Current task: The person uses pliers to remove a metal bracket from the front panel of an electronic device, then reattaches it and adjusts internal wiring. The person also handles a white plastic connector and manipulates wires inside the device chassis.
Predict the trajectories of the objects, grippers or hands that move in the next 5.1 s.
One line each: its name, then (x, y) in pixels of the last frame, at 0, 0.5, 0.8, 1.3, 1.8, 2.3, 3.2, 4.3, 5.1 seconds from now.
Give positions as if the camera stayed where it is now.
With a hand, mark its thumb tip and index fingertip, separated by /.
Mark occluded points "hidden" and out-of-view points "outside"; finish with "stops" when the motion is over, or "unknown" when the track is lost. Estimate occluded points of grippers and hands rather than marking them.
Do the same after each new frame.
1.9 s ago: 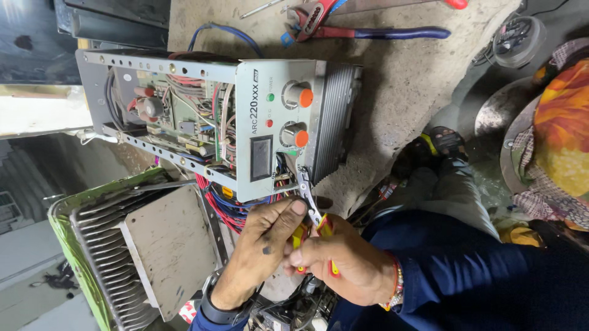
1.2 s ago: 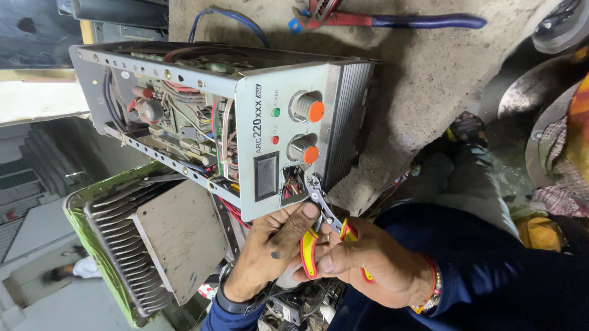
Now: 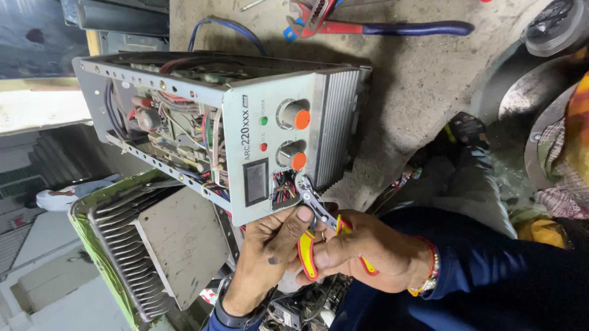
yellow and red handled cutting pliers: (324, 219) (316, 212) (317, 217) (312, 214) (312, 217) (314, 220) (308, 216) (314, 216) (313, 212)
left hand: (303, 210)/(322, 226) (318, 215)/(326, 224) (315, 218)/(327, 228) (308, 229)/(307, 218) (346, 280)/(304, 220) (361, 308)/(314, 258) (330, 279)/(318, 253) (343, 279)/(307, 263) (345, 267)/(318, 261)
right hand: (320, 256)/(291, 241) (296, 255)/(300, 258) (310, 266)/(295, 255) (312, 259)/(287, 242) (300, 254)/(296, 249) (328, 200)/(288, 220) (303, 240)/(289, 245) (310, 231)/(294, 236) (297, 235)/(296, 237)

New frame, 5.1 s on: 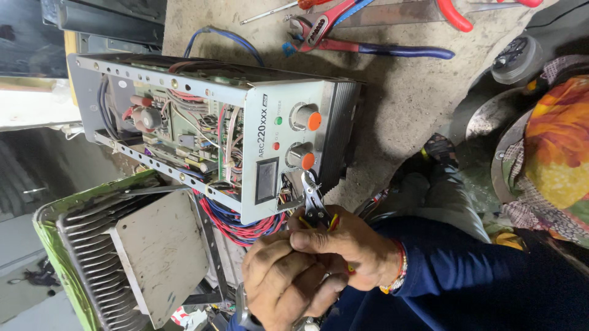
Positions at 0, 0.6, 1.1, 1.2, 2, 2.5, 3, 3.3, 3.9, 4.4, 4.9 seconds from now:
left hand: (347, 264)/(323, 258) (306, 236)/(292, 220) (355, 280)/(309, 241) (363, 297)/(325, 255) (342, 274)/(314, 244) (318, 266)/(322, 254) (342, 282)/(320, 253) (333, 269)/(318, 250) (344, 297)/(312, 261) (325, 295)/(289, 250) (330, 289)/(298, 240)
right hand: (298, 235)/(295, 238) (305, 248)/(287, 237) (306, 240)/(290, 238) (309, 243)/(294, 238) (315, 237)/(293, 239) (317, 233)/(290, 235) (313, 240)/(291, 234) (305, 236)/(282, 229) (323, 247)/(295, 245) (339, 254)/(315, 244) (323, 230)/(291, 226)

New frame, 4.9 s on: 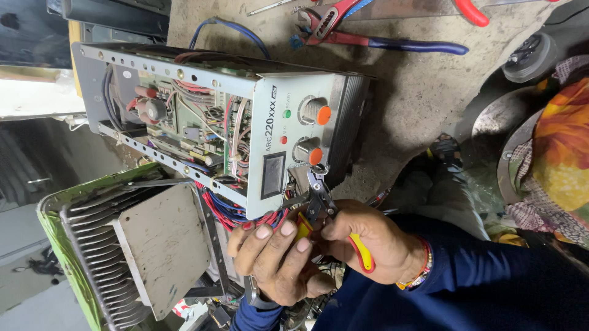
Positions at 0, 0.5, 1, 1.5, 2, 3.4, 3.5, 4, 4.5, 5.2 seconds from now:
yellow and red handled cutting pliers: (322, 208) (318, 209) (318, 210) (319, 212) (320, 205) (464, 182) (472, 177) (437, 84) outside outside
open ARC 220 welding machine: (224, 124) (224, 124) (224, 124) (224, 124) (224, 124) (245, 124) (248, 124) (221, 137) (174, 131) (170, 120)
left hand: (335, 291)/(304, 240) (320, 285)/(301, 237) (315, 281)/(299, 242) (318, 280)/(293, 247) (327, 226)/(313, 215) (313, 210)/(289, 198) (306, 206)/(287, 196) (301, 213)/(279, 207) (304, 205)/(274, 212) (284, 171)/(265, 170)
right hand: (330, 231)/(298, 225) (317, 243)/(291, 227) (316, 244)/(301, 235) (306, 256)/(297, 239) (309, 244)/(297, 236) (456, 223)/(425, 183) (468, 223)/(438, 176) (448, 177)/(452, 108) (354, 30)/outside outside

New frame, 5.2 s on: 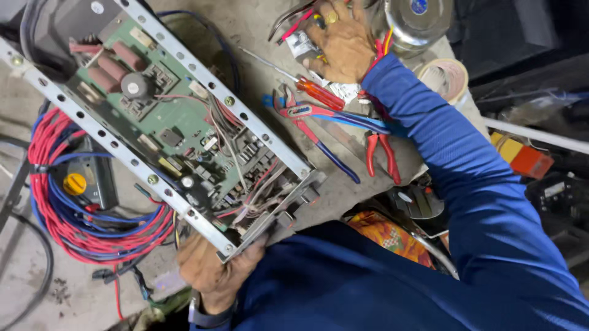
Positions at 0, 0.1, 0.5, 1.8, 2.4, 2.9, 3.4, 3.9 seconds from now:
yellow and red handled cutting pliers: (318, 28) (316, 33) (316, 58) stops
red and blue water pump pliers: (313, 131) (313, 131) (313, 131) (347, 141) (347, 240) (325, 257) (355, 225) (324, 184)
open ARC 220 welding machine: (166, 120) (175, 120) (183, 140) (235, 173) (246, 184) stops
left hand: (261, 226)/(237, 215) (266, 229)/(239, 218) (271, 230)/(244, 218) (252, 254)/(233, 245) (282, 305)/(269, 296) (312, 288)/(284, 268) (323, 260)/(315, 252) (323, 252)/(317, 245)
right hand: (304, 62)/(307, 23) (306, 61)/(307, 23) (344, 175)/(348, 117) (339, 160)/(340, 146) (363, 294)/(344, 271) (346, 299)/(326, 263) (358, 246)/(352, 242) (355, 189)/(362, 172)

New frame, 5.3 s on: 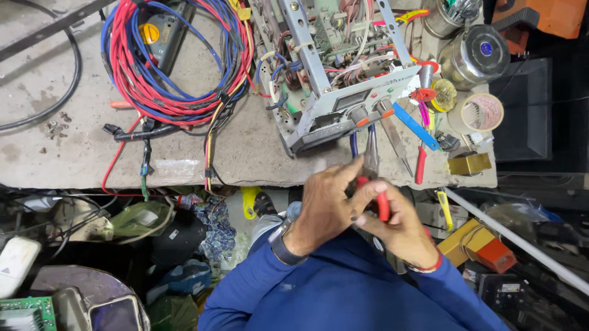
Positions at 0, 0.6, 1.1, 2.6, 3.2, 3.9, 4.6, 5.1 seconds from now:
red needle-nose pliers: (371, 175) (342, 160) (329, 148) (298, 149) (296, 142) (285, 144) (281, 179) (388, 167)
left hand: (382, 188)/(363, 156) (361, 164)/(334, 134) (346, 158)/(321, 158) (316, 158)/(289, 160) (330, 170)/(290, 154) (318, 168)/(293, 148) (319, 191)/(272, 152) (334, 115)/(312, 96)
right hand: (362, 221)/(362, 199) (339, 197)/(335, 185) (327, 164)/(317, 167) (272, 180)/(263, 146) (283, 155)/(258, 131) (249, 142)/(244, 141) (275, 223)/(264, 201) (379, 172)/(399, 164)

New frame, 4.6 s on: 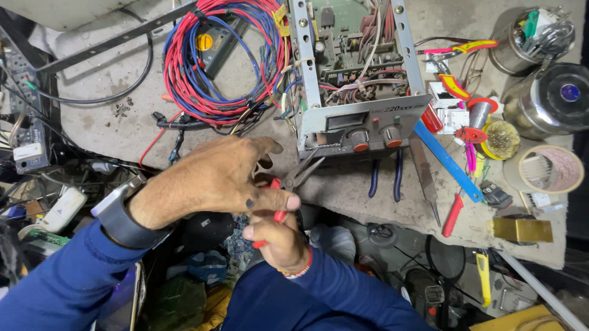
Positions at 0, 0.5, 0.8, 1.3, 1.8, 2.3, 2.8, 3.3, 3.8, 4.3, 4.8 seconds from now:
red needle-nose pliers: (281, 191) (412, 208) (424, 177) (424, 192) (424, 192) (424, 192) (424, 192) (424, 192) (424, 192) (424, 192) hidden
white plastic switch module: hidden hidden hidden (447, 95) (448, 96) (369, 173) (307, 153) (311, 142) (317, 147) (319, 147) (323, 155)
open ARC 220 welding machine: (354, 69) (352, 80) (349, 60) (341, 64) (341, 81) (361, 81) stops
left hand: (294, 209)/(264, 160) (325, 134)/(306, 111) (325, 134)/(303, 113) (325, 136)/(298, 123) (325, 136)/(299, 117) (309, 189)/(293, 133) (302, 178)/(284, 149) (286, 164)/(279, 140) (301, 169)/(293, 128) (297, 165)/(296, 136) (315, 168)/(296, 131)
right hand: (255, 232)/(251, 208) (394, 211)/(421, 207) (416, 174)/(447, 160) (448, 137)/(465, 103) (441, 114)/(451, 79) (364, 193)/(380, 159) (320, 179)/(322, 154) (329, 163)/(332, 146) (331, 162)/(345, 142) (335, 160)/(356, 139) (339, 159)/(356, 150)

